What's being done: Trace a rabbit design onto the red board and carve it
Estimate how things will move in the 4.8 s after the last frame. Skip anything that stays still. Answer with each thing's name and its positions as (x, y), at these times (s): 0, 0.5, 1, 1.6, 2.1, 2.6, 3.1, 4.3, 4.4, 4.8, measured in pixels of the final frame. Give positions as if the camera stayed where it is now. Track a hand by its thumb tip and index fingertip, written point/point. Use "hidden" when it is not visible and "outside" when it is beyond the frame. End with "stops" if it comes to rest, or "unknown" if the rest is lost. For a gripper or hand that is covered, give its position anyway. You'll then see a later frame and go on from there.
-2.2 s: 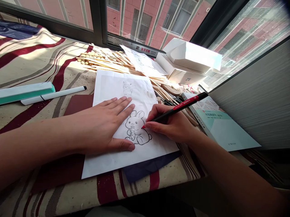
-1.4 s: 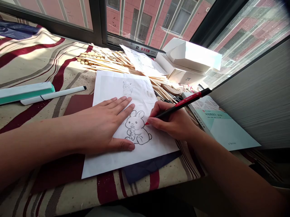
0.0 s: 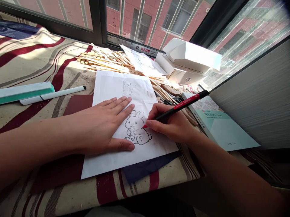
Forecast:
black and red pen: (176, 108) (178, 108) (179, 109) (179, 109) (181, 109) (182, 111) (181, 113) (182, 111) (183, 111) (188, 118)
right hand: (143, 127)/(151, 124) (146, 127)/(154, 126) (147, 130)/(156, 129) (148, 129)/(157, 129) (151, 130)/(160, 130) (151, 132)/(160, 132) (149, 135)/(158, 133) (148, 131)/(155, 129) (148, 131)/(155, 129) (144, 145)/(155, 137)

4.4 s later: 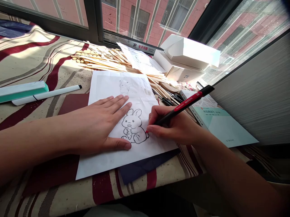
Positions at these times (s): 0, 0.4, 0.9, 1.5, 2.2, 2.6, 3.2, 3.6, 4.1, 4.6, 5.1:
black and red pen: (180, 108) (185, 116) (184, 109) (180, 113) (178, 117) (176, 119) (172, 116) (172, 116) (172, 118) (175, 118) (178, 115)
right hand: (145, 130)/(153, 128) (141, 143)/(151, 135) (145, 137)/(158, 132) (145, 139)/(155, 134) (141, 147)/(150, 139) (138, 151)/(147, 141) (136, 147)/(146, 138) (136, 147)/(145, 138) (136, 149)/(145, 139) (137, 148)/(148, 139) (142, 144)/(152, 136)

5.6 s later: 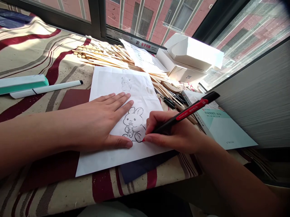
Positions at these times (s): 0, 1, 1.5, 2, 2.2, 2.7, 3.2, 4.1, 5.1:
right hand: (142, 146)/(151, 137) (134, 142)/(144, 133) (136, 137)/(146, 131) (140, 138)/(150, 133) (141, 136)/(150, 133) (134, 139)/(145, 132) (136, 138)/(148, 132) stops

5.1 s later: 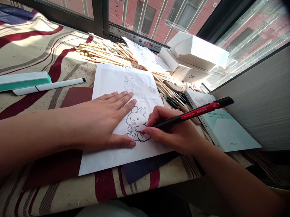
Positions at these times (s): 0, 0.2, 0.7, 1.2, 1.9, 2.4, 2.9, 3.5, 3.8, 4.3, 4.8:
right hand: (140, 137)/(151, 131) (141, 135)/(151, 132) (141, 139)/(151, 132) (139, 139)/(151, 132) (137, 139)/(150, 132) (140, 140)/(150, 135) (140, 138)/(149, 132) (141, 139)/(150, 134) (143, 136)/(152, 132) (143, 139)/(152, 134) (145, 143)/(154, 139)

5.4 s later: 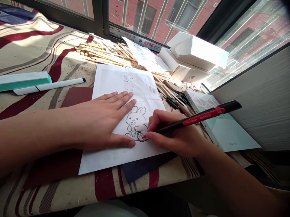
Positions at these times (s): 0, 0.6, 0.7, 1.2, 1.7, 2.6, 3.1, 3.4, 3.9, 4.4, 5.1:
black and red pen: (190, 120) (189, 118) (187, 119) (188, 120) (186, 118) (184, 119) (185, 117) (185, 118) (183, 113) (184, 117) (187, 117)
left hand: (136, 141)/(134, 102) (133, 140)/(131, 102) (133, 140)/(132, 102) (133, 140)/(134, 102) (134, 141)/(131, 102) (134, 141)/(133, 103) (135, 141)/(132, 103) (134, 141)/(131, 103) (135, 141)/(132, 102) (134, 141)/(132, 102) (125, 148)/(131, 104)
right hand: (142, 142)/(153, 137) (142, 142)/(154, 133) (141, 143)/(153, 134) (143, 144)/(154, 138) (141, 137)/(151, 132) (141, 140)/(150, 134) (140, 139)/(149, 133) (141, 139)/(151, 134) (141, 136)/(151, 131) (140, 138)/(150, 133) (142, 136)/(152, 131)

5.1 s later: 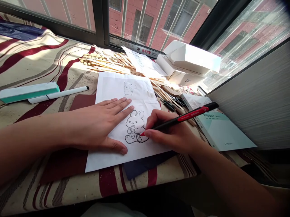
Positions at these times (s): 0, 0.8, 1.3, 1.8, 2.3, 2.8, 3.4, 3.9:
black and red pen: (179, 119) (179, 124) (179, 126) (177, 126) (178, 126) (177, 126) (182, 125) (193, 118)
right hand: (140, 137)/(150, 133) (141, 142)/(147, 140) (140, 145)/(145, 141) (136, 147)/(143, 140) (136, 148)/(143, 140) (135, 147)/(143, 140) (140, 143)/(147, 140) (148, 132)/(155, 127)

